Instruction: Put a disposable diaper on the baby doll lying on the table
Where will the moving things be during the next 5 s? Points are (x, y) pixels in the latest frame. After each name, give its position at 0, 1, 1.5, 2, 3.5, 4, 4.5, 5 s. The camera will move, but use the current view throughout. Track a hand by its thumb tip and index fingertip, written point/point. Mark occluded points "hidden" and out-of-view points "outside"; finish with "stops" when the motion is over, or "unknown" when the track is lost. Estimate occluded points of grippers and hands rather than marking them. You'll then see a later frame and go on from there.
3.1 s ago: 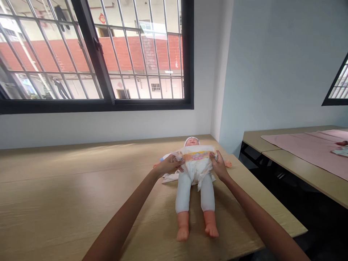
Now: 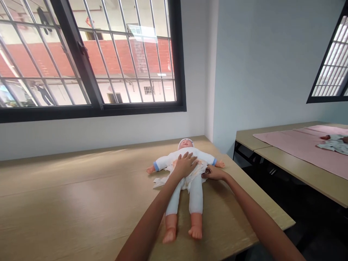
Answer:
left hand: (196, 161)/(197, 158) (201, 168)/(200, 172) (201, 166)/(201, 171) (199, 165)/(201, 165) (207, 177)/(207, 166) (211, 172)/(207, 164) stops
right hand: (201, 177)/(199, 175) (207, 163)/(207, 162) (203, 167)/(205, 161) (209, 164)/(207, 158) (215, 155)/(216, 146) (211, 156)/(212, 145) (203, 159)/(203, 150) (207, 155)/(201, 156)

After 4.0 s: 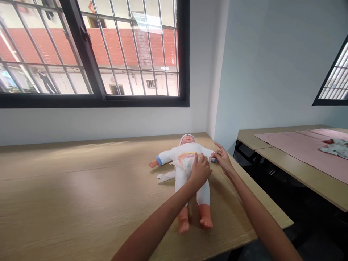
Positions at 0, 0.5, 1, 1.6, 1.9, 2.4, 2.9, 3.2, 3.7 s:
white disposable diaper: (188, 164) (191, 163) (190, 164) (194, 169) (192, 168) (192, 168) stops
left hand: (212, 168)/(208, 161) (212, 168)/(211, 163) (211, 167)/(210, 162) (205, 157)/(203, 146) (207, 165)/(206, 155) (204, 162)/(202, 152) unknown
right hand: (213, 153)/(214, 142) (205, 156)/(205, 146) (209, 152)/(203, 153) (217, 151)/(214, 154) (214, 152)/(211, 156) (214, 153)/(211, 157) (213, 154)/(211, 159) (212, 156)/(210, 160) (211, 157)/(210, 161)

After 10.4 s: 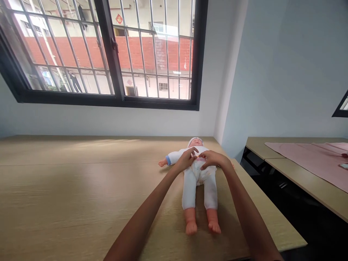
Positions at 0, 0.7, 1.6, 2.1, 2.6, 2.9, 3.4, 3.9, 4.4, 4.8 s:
left hand: (196, 157)/(198, 154) (195, 157)/(194, 155) (195, 158)/(194, 159) (194, 161)/(194, 157) (194, 157)/(195, 156) (194, 160)/(195, 157) (194, 161)/(194, 161) (195, 159)/(195, 160) (194, 159)/(191, 159) (195, 158)/(190, 160)
right hand: (202, 169)/(200, 163) (213, 158)/(210, 157) (209, 160)/(204, 156) (210, 163)/(206, 157) (207, 160)/(204, 158) (204, 162)/(204, 158) (203, 162)/(205, 160) (203, 161)/(207, 162) (206, 160)/(209, 162) (206, 160)/(206, 161)

